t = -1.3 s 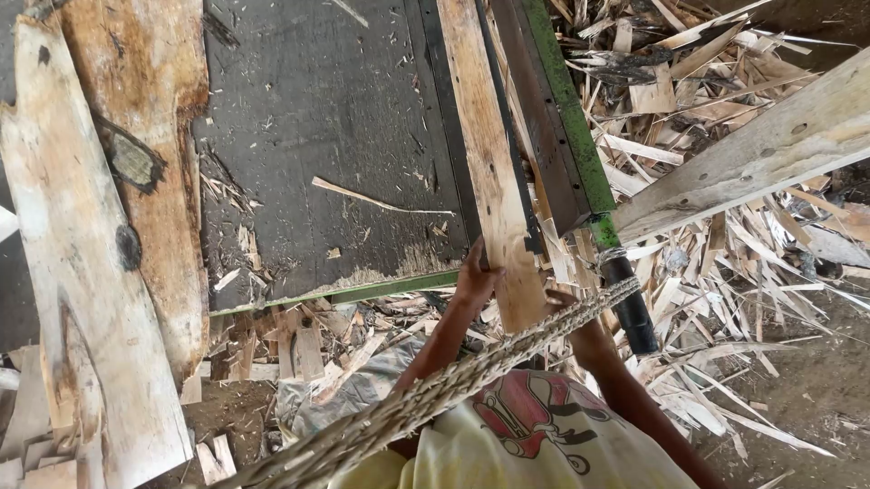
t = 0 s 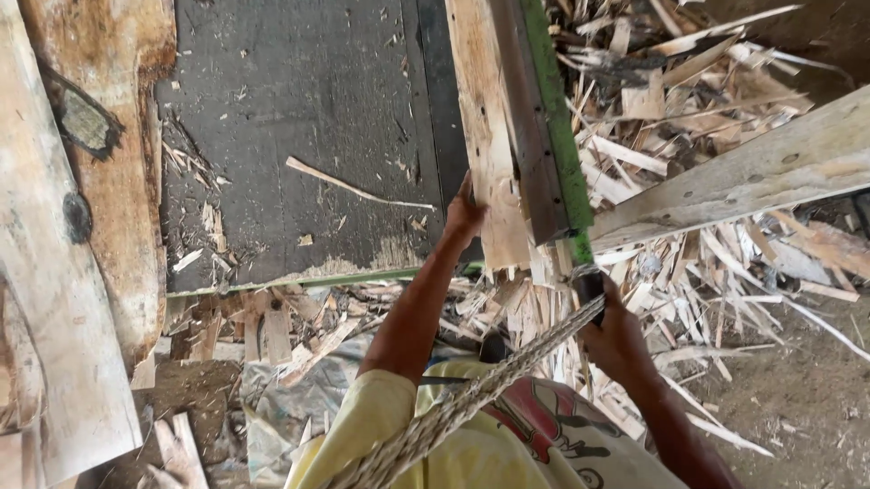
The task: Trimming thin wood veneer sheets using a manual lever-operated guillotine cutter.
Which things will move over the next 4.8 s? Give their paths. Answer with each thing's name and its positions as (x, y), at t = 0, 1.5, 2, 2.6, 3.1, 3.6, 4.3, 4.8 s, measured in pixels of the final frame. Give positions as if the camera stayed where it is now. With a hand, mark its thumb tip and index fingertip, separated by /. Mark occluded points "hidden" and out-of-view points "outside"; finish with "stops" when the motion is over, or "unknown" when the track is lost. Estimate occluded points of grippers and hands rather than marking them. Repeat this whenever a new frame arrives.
narrow veneer strip: (484, 115) (430, 134) (415, 113) (234, 237) (316, 280) (438, 159) hidden hidden
green cutter blade lever: (548, 122) (540, 114) (550, 102) (534, 68) stops
left hand: (486, 207)/(467, 170) (422, 264)/(413, 236) (411, 244)/(398, 253) (386, 320)/(376, 303) (257, 271)/(261, 262) (429, 174)/(427, 157) (375, 368)/(368, 347) (400, 410)/(401, 384)
right hand: (578, 314)/(595, 268) (570, 312)/(583, 286) (595, 312)/(611, 293) (466, 358)/(468, 345) (541, 399)/(547, 382) (487, 418)/(487, 412) (458, 367)/(454, 367) (496, 401)/(498, 405)

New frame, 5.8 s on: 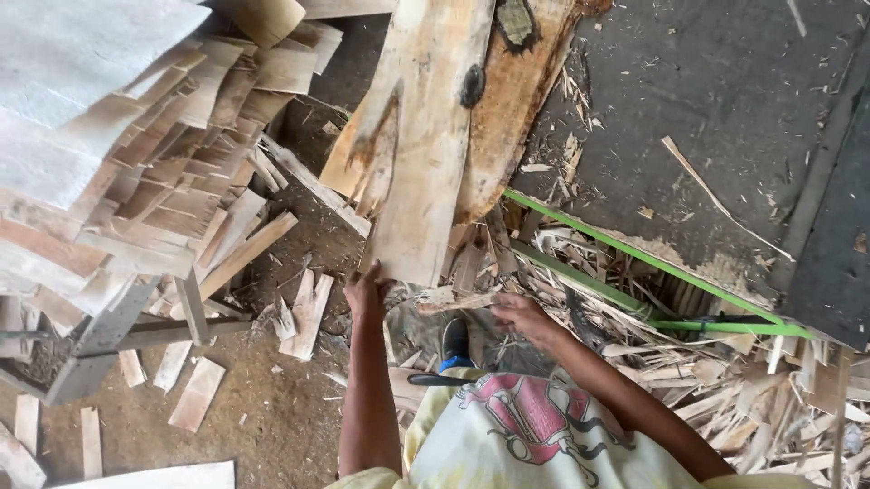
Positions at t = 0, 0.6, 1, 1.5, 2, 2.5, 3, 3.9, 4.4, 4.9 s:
pale forked veneer sheet: (430, 102) (489, 105) (550, 82) (682, 158) (744, 197) (815, 216) (847, 208) (858, 200) outside (869, 184)
left hand: (377, 263)/(374, 264) (456, 296)/(452, 287) (532, 291)/(538, 287) (597, 336)/(597, 327) (654, 369)/(650, 347) (696, 388)/(689, 379) (711, 390)/(697, 355) (739, 374)/(726, 348) (770, 346)/(775, 305) (774, 329)/(785, 287)
right hand: (495, 310)/(495, 303) (517, 272)/(527, 260) (575, 317)/(576, 298) (638, 363)/(636, 354) (693, 407)/(698, 390) (724, 405)/(727, 392) (765, 422)/(761, 406) outside outside outside

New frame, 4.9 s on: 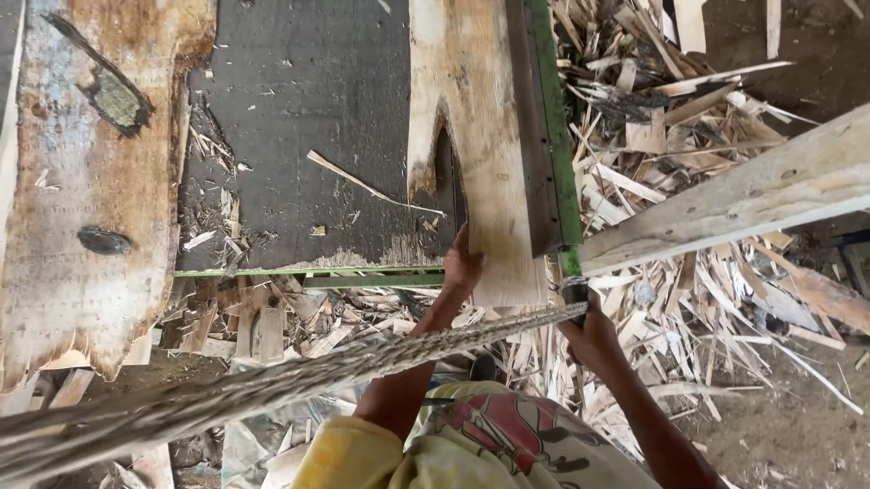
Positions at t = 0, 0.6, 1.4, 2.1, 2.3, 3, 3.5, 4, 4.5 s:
pale forked veneer sheet: (469, 102) (489, 103) (456, 105) (452, 83) (468, 116) (462, 133) (466, 128) (473, 129) (478, 129)
green cutter blade lever: (546, 129) (546, 157) (561, 126) (568, 128) (573, 127) (566, 138) stops
left hand: (481, 249)/(469, 213) (482, 221)/(468, 196) (492, 276)/(464, 234) (444, 240)/(440, 222) (431, 223)/(432, 196) (436, 274)/(435, 250) (448, 283)/(442, 257) (455, 271)/(445, 242) (454, 266)/(446, 235)
right hand: (563, 315)/(584, 288) (546, 316)/(562, 298) (576, 313)/(595, 288) (579, 316)/(601, 293) (582, 319)/(600, 293) (577, 310)/(593, 285) (578, 304)/(592, 276) (582, 305)/(600, 279) (579, 310)/(600, 283)

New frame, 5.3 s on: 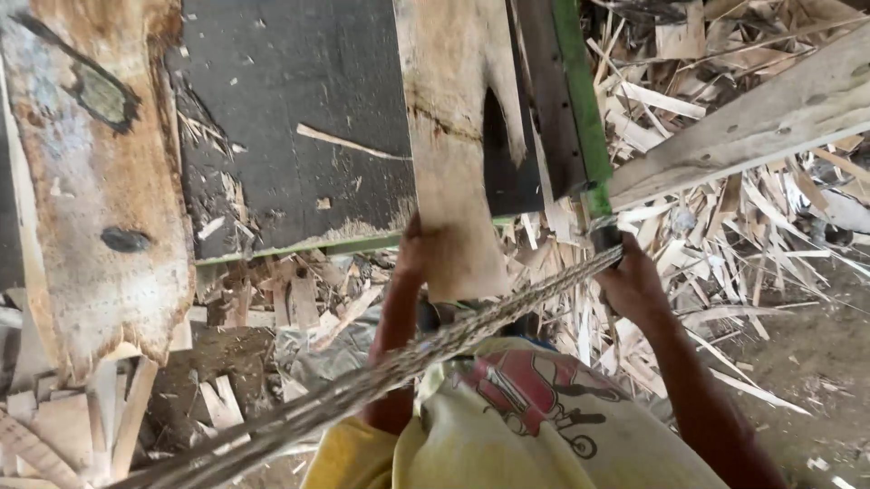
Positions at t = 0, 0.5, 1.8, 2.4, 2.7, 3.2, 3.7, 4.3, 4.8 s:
pale forked veneer sheet: (453, 82) (446, 87) (470, 121) (432, 199) (439, 224) (423, 251) (416, 224) (393, 225) (370, 208)
green cutter blade lever: (565, 88) (583, 90) (597, 131) (597, 131) (597, 131) (576, 134) (568, 148) (554, 158) (538, 99)
left hand: (440, 234)/(432, 206) (433, 225)/(432, 223) (451, 139)/(445, 143) (449, 235)/(452, 237) (482, 254)/(479, 250) (487, 277)/(485, 274) (474, 280)/(470, 274) (478, 282)/(467, 283) (455, 292)/(453, 285)
right hand: (593, 266)/(600, 239) (603, 258)/(613, 244) (558, 327)/(570, 296) (702, 263)/(726, 236) (674, 267)/(654, 247) (599, 286)/(610, 246) (587, 270)/(614, 236) (573, 276)/(594, 255) (619, 268)/(604, 253)

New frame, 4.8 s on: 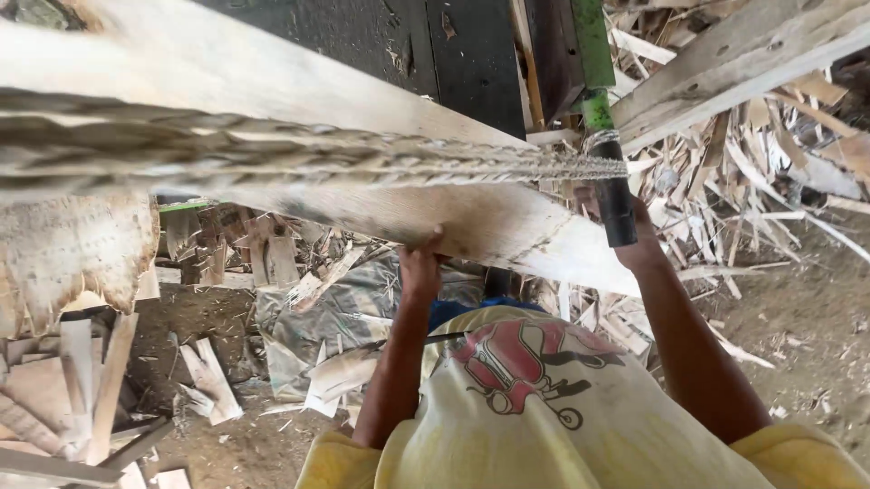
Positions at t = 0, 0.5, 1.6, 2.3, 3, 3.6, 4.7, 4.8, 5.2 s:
pale forked veneer sheet: (347, 136) (362, 99) (401, 23) (407, 57) (194, 144) (226, 88) (247, 105) (244, 113) (440, 92)
green cutter blade lever: (576, 48) (576, 48) (576, 48) (576, 48) (576, 48) outside (529, 18) (520, 8) outside
left hand: (438, 229)/(436, 224) (439, 216)/(443, 215) (340, 182)/(338, 167) (372, 245)/(384, 256) (258, 160)/(275, 165) (238, 127)/(229, 134) (286, 131)/(289, 138) (283, 132)/(290, 133) (271, 144)/(266, 143)
right hand: (607, 196)/(592, 184) (553, 205)/(550, 212) (443, 132)/(438, 127) (427, 226)/(428, 226) (615, 160)/(586, 149) (590, 196)/(608, 153) (548, 213)/(570, 188) (562, 196)/(580, 183) (548, 204)/(572, 171)

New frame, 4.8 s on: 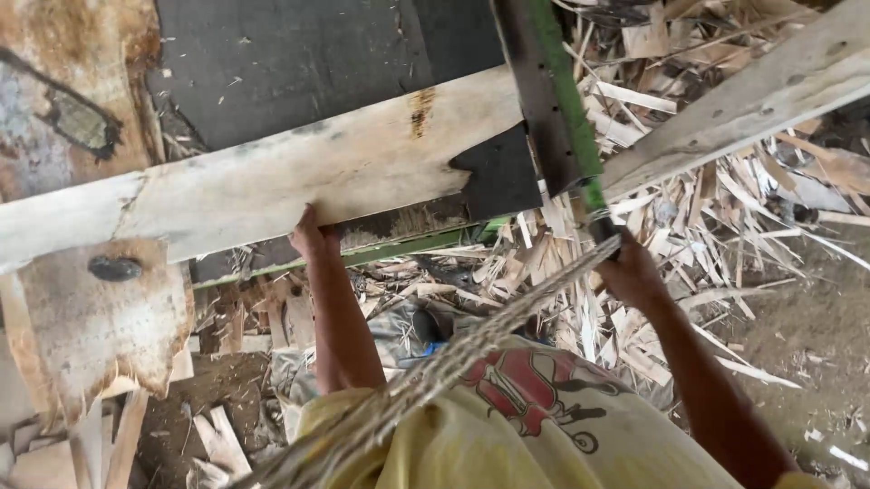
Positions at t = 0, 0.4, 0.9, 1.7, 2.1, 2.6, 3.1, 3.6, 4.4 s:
pale forked veneer sheet: (265, 183) (456, 147) (246, 166) (452, 78) (451, 54) (454, 51) (460, 78) (455, 46) (454, 62)
green cutter blade lever: (553, 95) (579, 73) (579, 73) (579, 73) (597, 57) (575, 55) (579, 82) (566, 48) (565, 68)
left hand: (304, 198)/(310, 196) (296, 214)/(290, 212) (294, 188)/(257, 186) (467, 248)/(459, 240) (460, 211)/(445, 188) (455, 199)/(434, 167) (448, 212)/(441, 182) (453, 203)/(445, 188) (444, 204)/(437, 189)
right hand: (592, 244)/(605, 227) (581, 256)/(599, 219) (517, 273)/(514, 269) (577, 225)/(564, 236) (609, 236)/(614, 211) (592, 236)/(606, 209) (595, 230)/(608, 207) (595, 234)/(608, 204) (592, 239)/(606, 208)

